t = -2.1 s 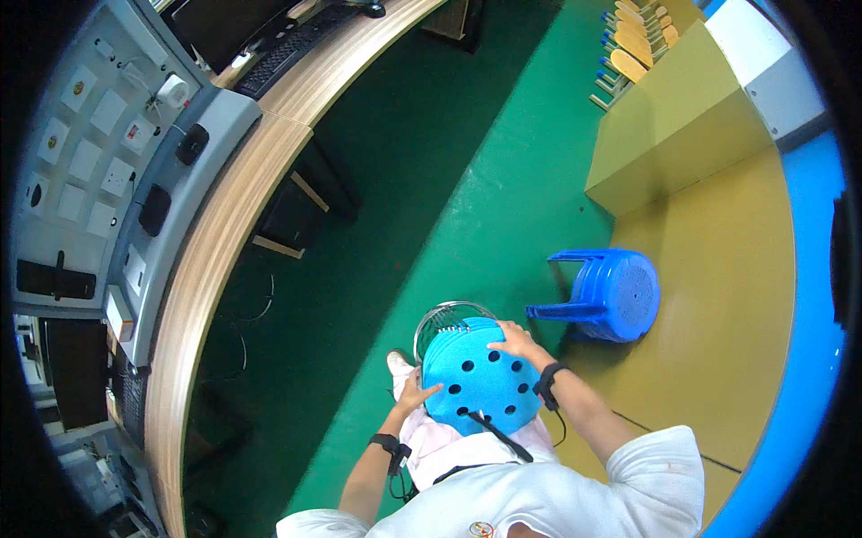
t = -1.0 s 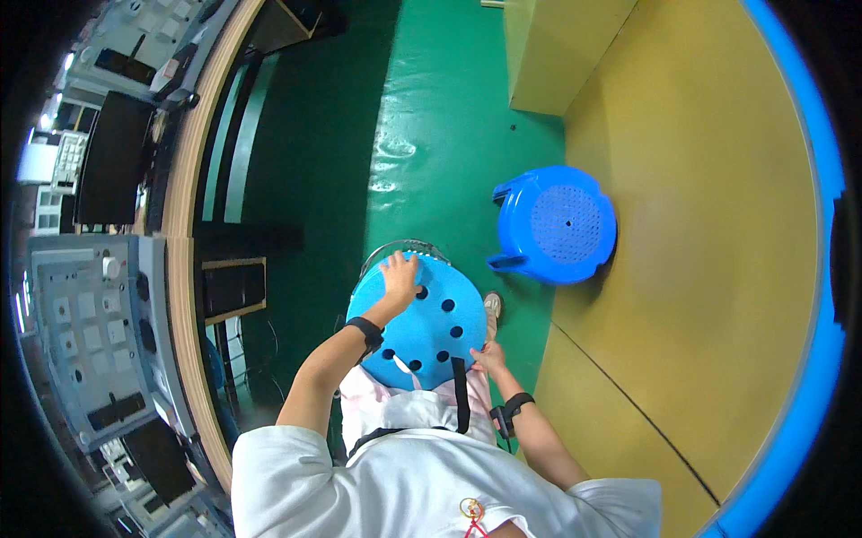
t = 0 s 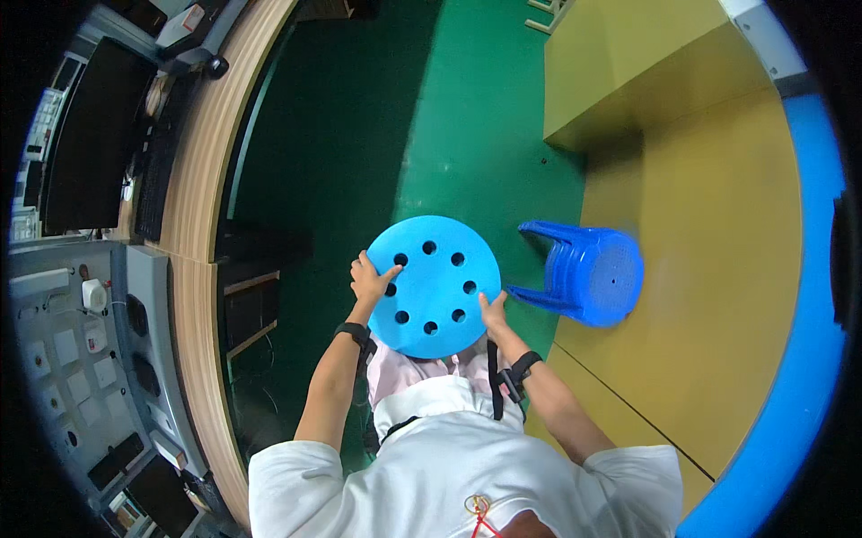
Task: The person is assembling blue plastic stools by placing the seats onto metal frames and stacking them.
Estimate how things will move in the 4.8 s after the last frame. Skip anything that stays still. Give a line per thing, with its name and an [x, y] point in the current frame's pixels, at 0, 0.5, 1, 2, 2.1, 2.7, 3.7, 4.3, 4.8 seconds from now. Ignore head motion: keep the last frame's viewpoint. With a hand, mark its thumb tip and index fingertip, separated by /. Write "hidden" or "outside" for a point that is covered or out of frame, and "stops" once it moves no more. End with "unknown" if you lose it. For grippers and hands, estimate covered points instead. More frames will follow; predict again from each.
stack of blue stools: [430, 286] [401, 283] [427, 244] [441, 203] [448, 199] [408, 115] [383, 111] [433, 111] [424, 116]
left hand: [399, 267]/[362, 250] [362, 278]/[332, 277] [397, 280]/[369, 280] [410, 154]/[374, 167] [420, 146]/[382, 155] [408, 116]/[412, 92] [405, 117]/[385, 99] [376, 93]/[352, 93] [385, 70]/[369, 90]
right hand: [478, 290]/[499, 286] [444, 263]/[466, 248] [412, 186]/[420, 166] [488, 162]/[497, 158] [494, 164]/[502, 163] [471, 109]/[487, 126] [418, 53]/[423, 55] [457, 72]/[476, 64] [471, 80]/[477, 97]

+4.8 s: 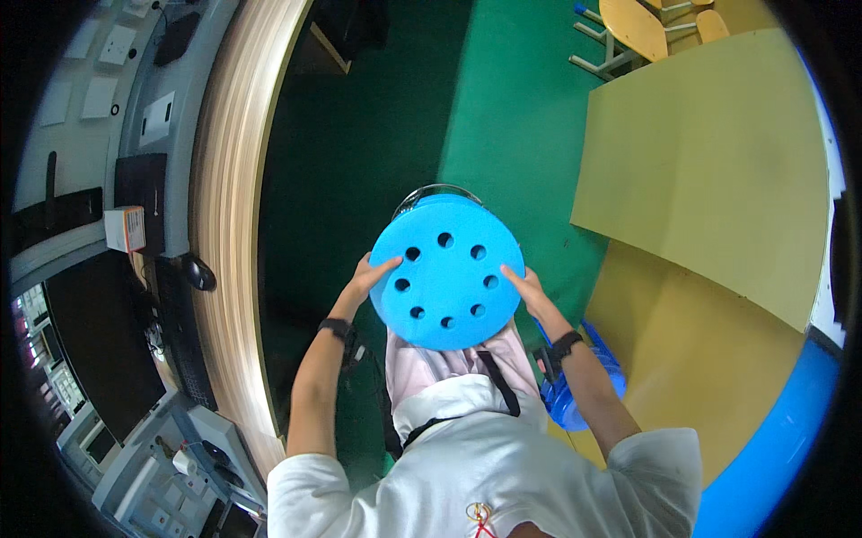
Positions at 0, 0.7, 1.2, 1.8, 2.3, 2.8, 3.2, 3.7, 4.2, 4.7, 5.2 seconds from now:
blue stool with metal frame: hidden [585, 526] [505, 107] [379, 120] [370, 120] [361, 114] [346, 68] [224, 326] [286, 392] [291, 309] [291, 264]
left hand: [400, 257]/[383, 250] [391, 429]/[341, 312] [318, 190]/[296, 111] [362, 165]/[350, 155] [359, 164]/[347, 158] [353, 163]/[333, 161] [336, 127]/[308, 113] [374, 369]/[332, 344] [407, 396]/[382, 383] [396, 354]/[380, 348] [323, 323]/[325, 323]
right hand: [503, 265]/[507, 261] [716, 274]/[677, 244] [699, 43]/[665, 16] [444, 97]/[454, 89] [429, 109]/[436, 107] [433, 104]/[438, 107] [505, 32]/[502, 40] [419, 274]/[426, 223] [331, 377]/[321, 346] [315, 274]/[303, 263] [292, 227]/[282, 218]

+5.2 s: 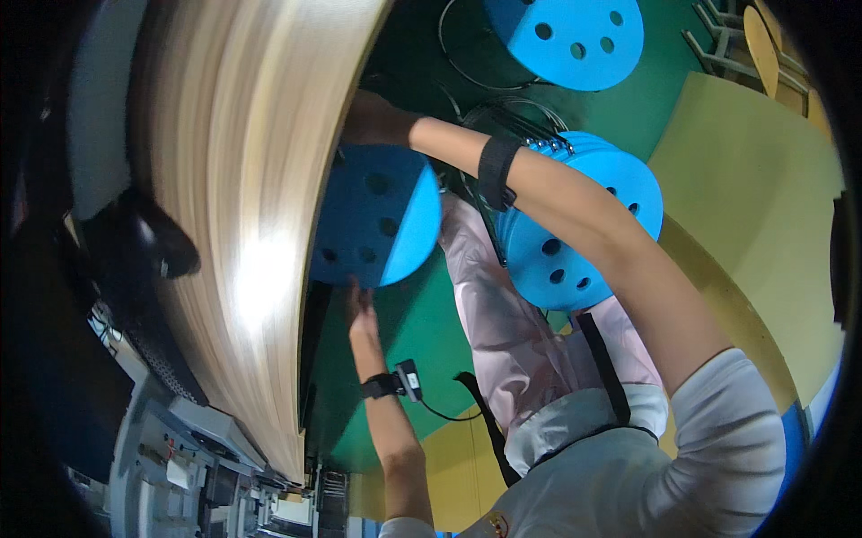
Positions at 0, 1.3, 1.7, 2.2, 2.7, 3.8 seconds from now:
stack of blue stools: [583, 229] [592, 251] [620, 269] [600, 246] [599, 242] [599, 250]
blue stool with metal frame: [364, 213] [207, 137] [165, 142] [219, 111] stops
blue stool with metal frame: [566, 30] [566, 30] [566, 30] [566, 30] [513, 4] outside
left hand: [351, 270]/[351, 266] [238, 201]/[234, 181] [206, 193]/[199, 176] [439, 39]/[433, 46] outside [196, 22]/[210, 14]
right hand: [332, 122]/[313, 104] [676, 195]/[673, 184] [703, 211]/[696, 202] [685, 196]/[679, 187] stops

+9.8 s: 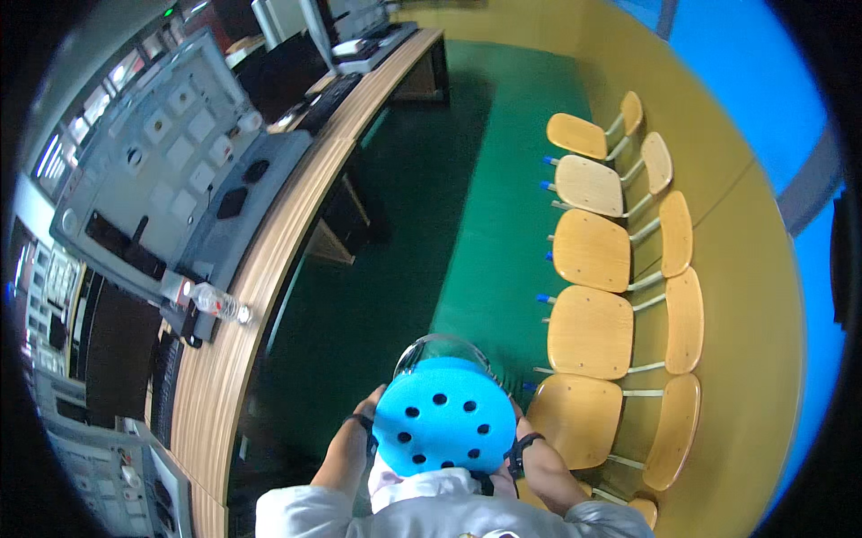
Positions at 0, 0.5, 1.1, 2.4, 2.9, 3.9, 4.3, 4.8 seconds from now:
stack of blue stools: [444, 421] [446, 407] [463, 342] hidden [458, 327] stops
blue stool with metal frame: hidden hidden hidden [391, 366] [278, 465] [337, 459] [310, 477] [233, 458]
left hand: [391, 384]/[396, 388] [412, 359]/[411, 357] [427, 335]/[412, 331] [332, 402]/[323, 370] [270, 494]/[264, 471] [334, 476]/[326, 480] [313, 497]/[310, 495] [234, 489]/[224, 473]

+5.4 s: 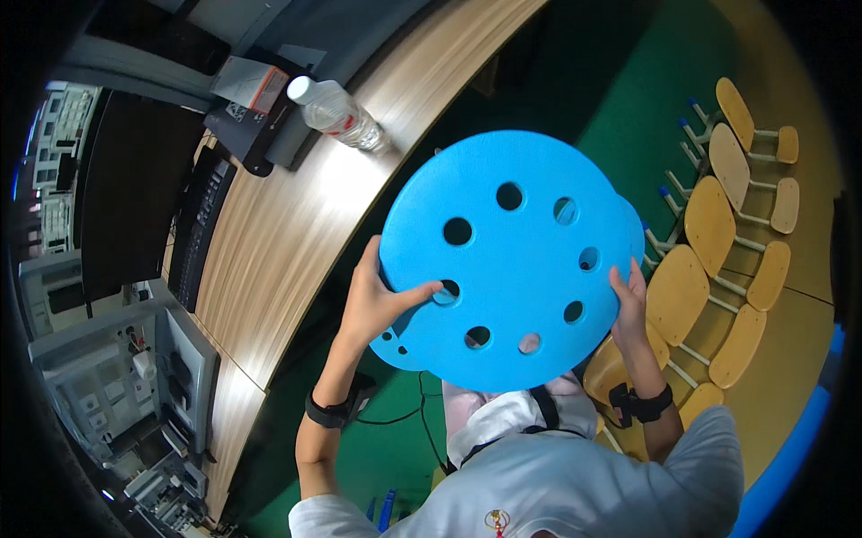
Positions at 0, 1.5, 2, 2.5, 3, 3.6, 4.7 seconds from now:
blue stool with metal frame: [505, 261] [463, 176] [413, 143] [366, 106] stops
blue stool with metal frame: [401, 347] [401, 347] [401, 347] [401, 347] [393, 312] [348, 252] [383, 249]
left hand: [443, 286]/[407, 236] [386, 216]/[398, 205] [360, 228]/[356, 230] [327, 240]/[318, 240] [357, 240]/[355, 234] [419, 297]/[415, 291] [353, 267]/[368, 250]
right hand: [613, 262]/[610, 241] [479, 207]/[485, 210] [412, 174]/[415, 177] [367, 164]/[361, 158] [410, 293]/[416, 291] [327, 233]/[334, 229] [584, 351]/[580, 347]

